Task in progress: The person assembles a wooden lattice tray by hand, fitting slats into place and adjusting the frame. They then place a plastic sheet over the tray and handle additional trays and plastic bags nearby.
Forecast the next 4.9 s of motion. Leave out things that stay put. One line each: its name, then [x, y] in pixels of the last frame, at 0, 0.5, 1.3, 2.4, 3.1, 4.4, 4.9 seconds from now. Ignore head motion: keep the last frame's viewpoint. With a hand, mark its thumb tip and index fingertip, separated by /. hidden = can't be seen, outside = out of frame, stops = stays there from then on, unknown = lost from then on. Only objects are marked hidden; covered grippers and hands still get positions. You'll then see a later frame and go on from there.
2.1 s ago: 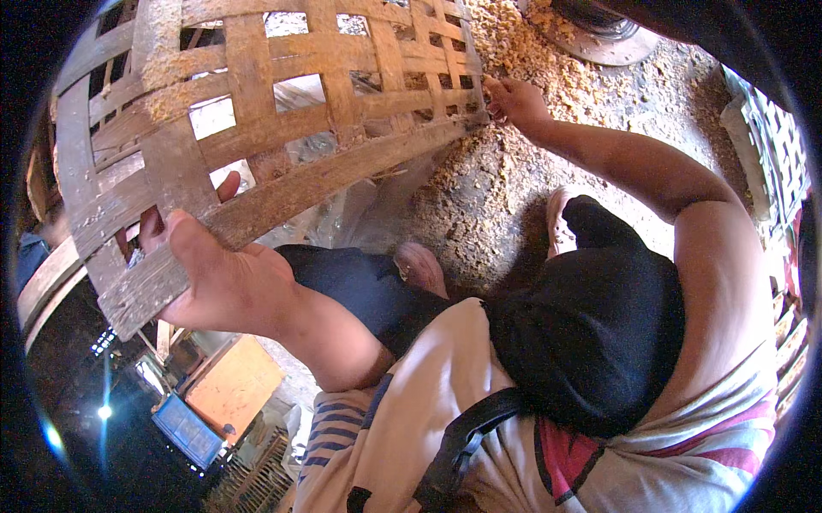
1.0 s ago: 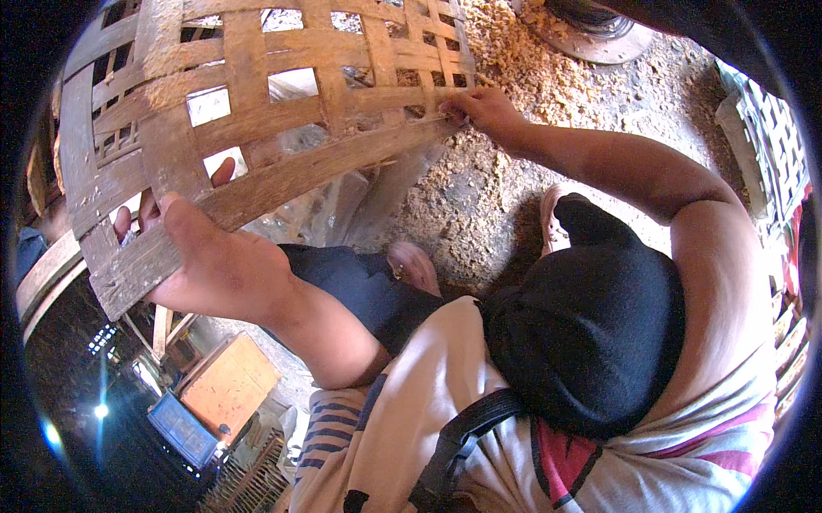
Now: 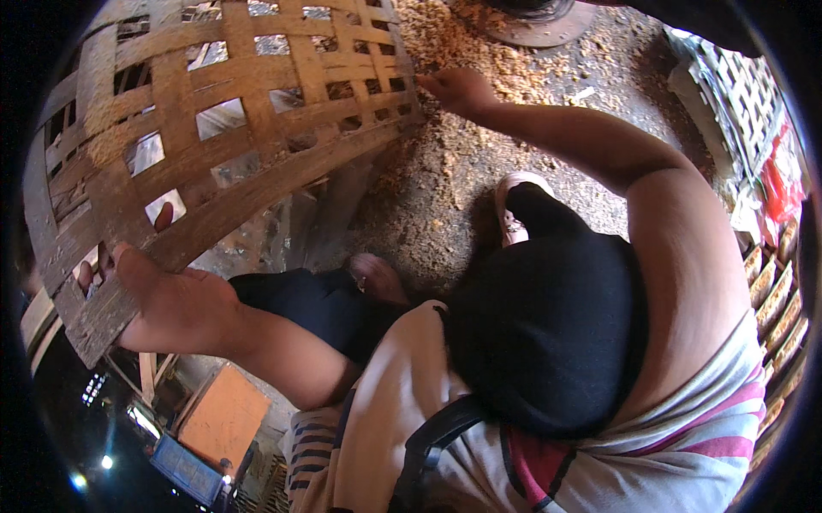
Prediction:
woven bamboo lattice tray: [242, 77] [226, 85] [230, 82] [269, 152] [194, 114] [202, 91] [192, 94]
left hand: [121, 246]/[93, 255] [123, 245]/[89, 261] [121, 242]/[97, 255] [136, 225]/[107, 229] [131, 241]/[101, 255] stops
right hand: [424, 90]/[437, 89] [359, 119]/[370, 127] [390, 117]/[403, 120] [379, 94]/[399, 93] [305, 153]/[261, 169] [309, 142]/[326, 144] [311, 123]/[279, 106]

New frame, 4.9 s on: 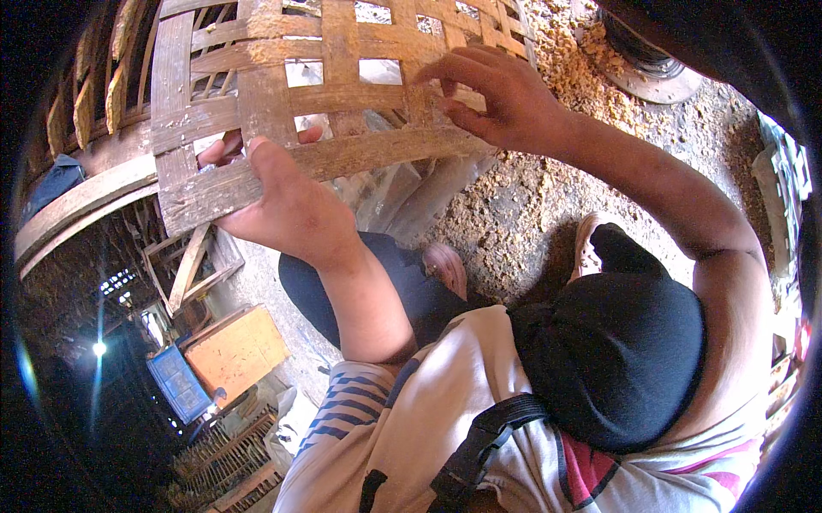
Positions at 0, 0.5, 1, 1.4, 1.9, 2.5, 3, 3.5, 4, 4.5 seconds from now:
woven bamboo lattice tray: [366, 36] [373, 34] [376, 32] [383, 27] [395, 16] [383, 27] [373, 32] [383, 40] [377, 42] [384, 35]
left hand: [257, 138]/[219, 136] [267, 135]/[226, 134] [268, 119]/[223, 130] [276, 127]/[226, 125] [283, 121]/[241, 124] [273, 129]/[225, 137] [255, 137]/[216, 140] [264, 130]/[232, 134] [271, 127]/[242, 134] [284, 122]/[243, 133]
right hand: [449, 104]/[426, 79] [441, 90]/[423, 76] [444, 122]/[420, 125] [458, 129]/[428, 114] [379, 122]/[393, 142] [425, 126]/[433, 121] [464, 145]/[430, 97] [551, 157]/[534, 123] [523, 124]/[520, 100] outside

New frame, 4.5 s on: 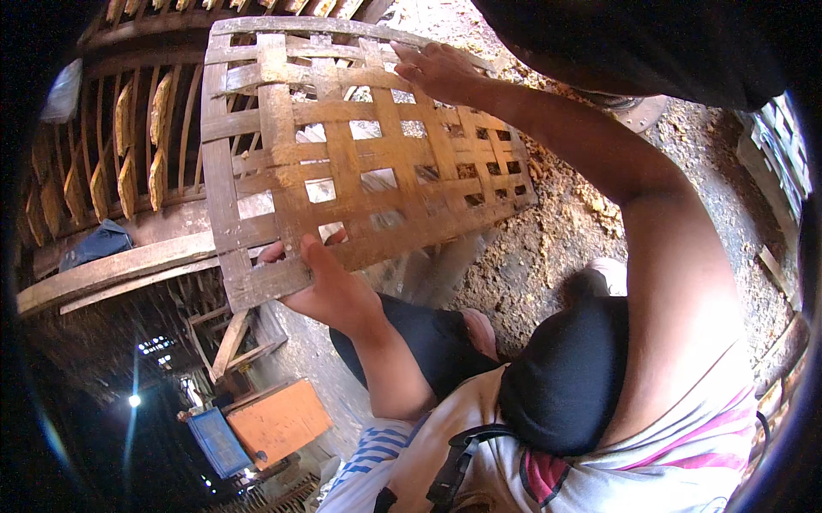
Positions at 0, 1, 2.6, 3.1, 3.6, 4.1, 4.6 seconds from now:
woven bamboo lattice tray: [372, 151] [355, 145] [353, 141] [356, 129] [353, 123] stops
right hand: [396, 75]/[390, 49] [425, 76]/[403, 56] [393, 60]/[373, 44] [395, 54]/[387, 40] [356, 30]/[337, 15] [342, 35]/[317, 25] [344, 34]/[329, 18]

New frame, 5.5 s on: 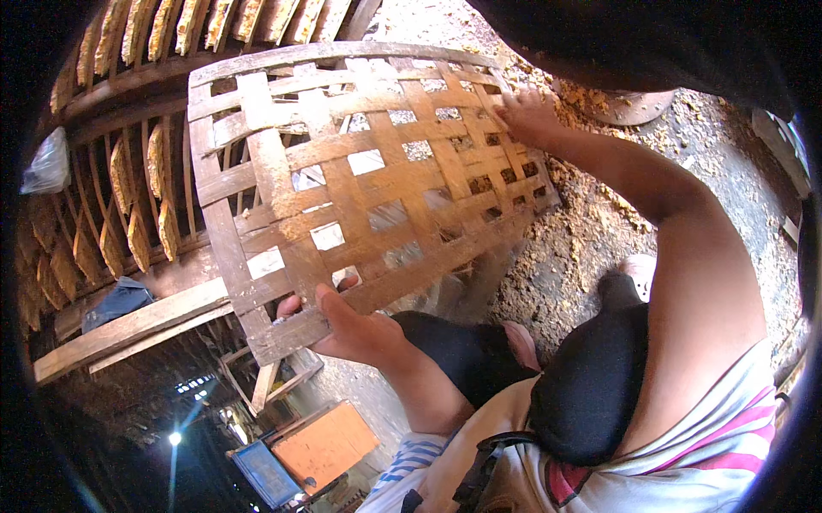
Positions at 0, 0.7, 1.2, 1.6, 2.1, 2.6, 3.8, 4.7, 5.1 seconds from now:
woven bamboo lattice tray: [375, 169] [394, 177] [400, 173] [402, 165] [400, 187] [390, 172] [390, 174] [385, 181] [388, 173]
left hand: [321, 284]/[295, 293] [314, 271]/[288, 273] [315, 267]/[286, 274] [316, 267]/[288, 271] [323, 267]/[293, 266] [314, 270]/[288, 267] stops
right hand: [494, 112]/[494, 90] [526, 167]/[517, 137] [505, 202]/[510, 212] [506, 196]/[509, 206] [569, 193]/[574, 190] [507, 199]/[514, 205] [495, 208]/[494, 208] [528, 207]/[533, 194] [478, 208]/[489, 214]

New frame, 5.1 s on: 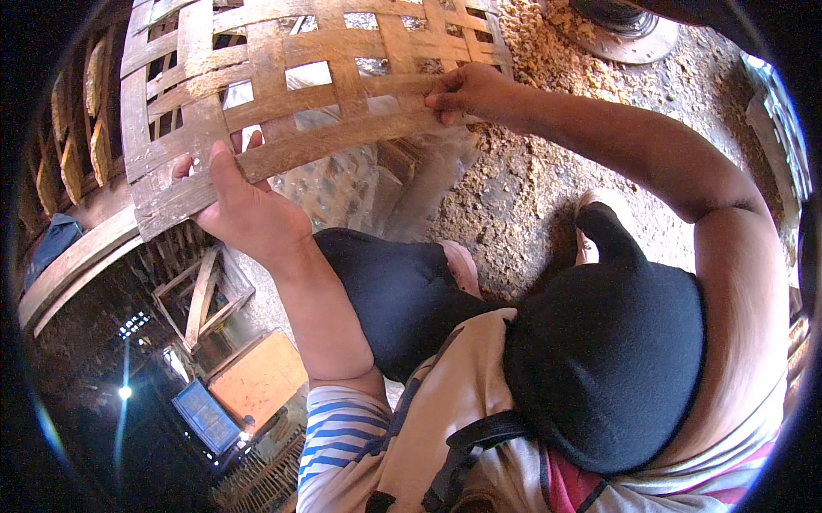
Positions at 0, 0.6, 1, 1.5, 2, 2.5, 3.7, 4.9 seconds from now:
left hand: [223, 150]/[194, 151] [217, 152]/[188, 154] [221, 154]/[194, 153] [219, 155]/[191, 153] [223, 151]/[197, 145] [241, 153]/[214, 143] [221, 150]/[192, 148] [226, 148]/[207, 146]
right hand: [428, 103]/[440, 113] [481, 91]/[493, 94] [434, 100]/[441, 107] [428, 104]/[432, 109] [452, 102]/[454, 98] [438, 105]/[445, 101] [520, 101]/[485, 84] [524, 97]/[514, 89]

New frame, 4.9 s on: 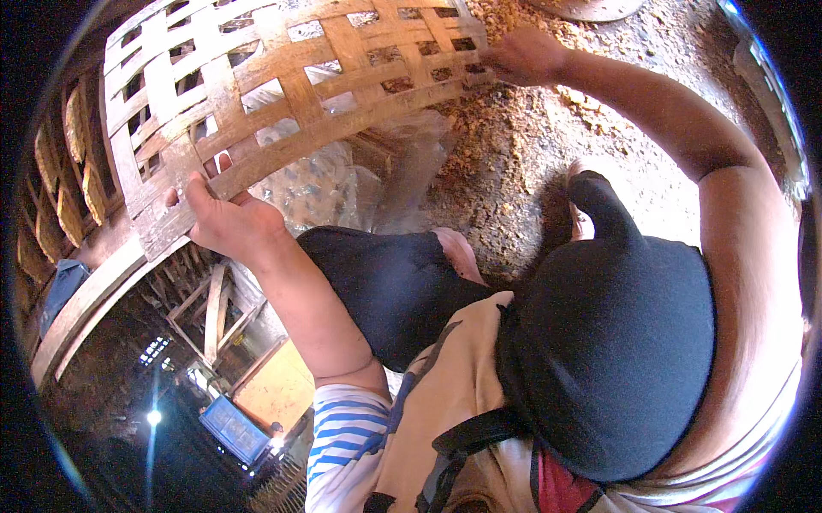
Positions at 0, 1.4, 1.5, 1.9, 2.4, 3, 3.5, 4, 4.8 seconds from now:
woven bamboo lattice tray: [283, 59] [288, 44] [288, 43] [291, 41] [231, 46] [192, 21] [216, 31] [163, 65] [194, 264]
left hand: [197, 175]/[181, 175] [196, 167]/[164, 183] [196, 168]/[165, 182] [193, 166]/[161, 178] [46, 209]/[45, 186] [89, 143]/[80, 180] [146, 142]/[140, 135] [107, 215]/[115, 184] [153, 422]/[142, 391]
right hand: [497, 70]/[486, 63] [459, 67]/[455, 67] [461, 66]/[461, 68] [527, 82]/[531, 67] [426, 94]/[400, 31] outside outside unknown

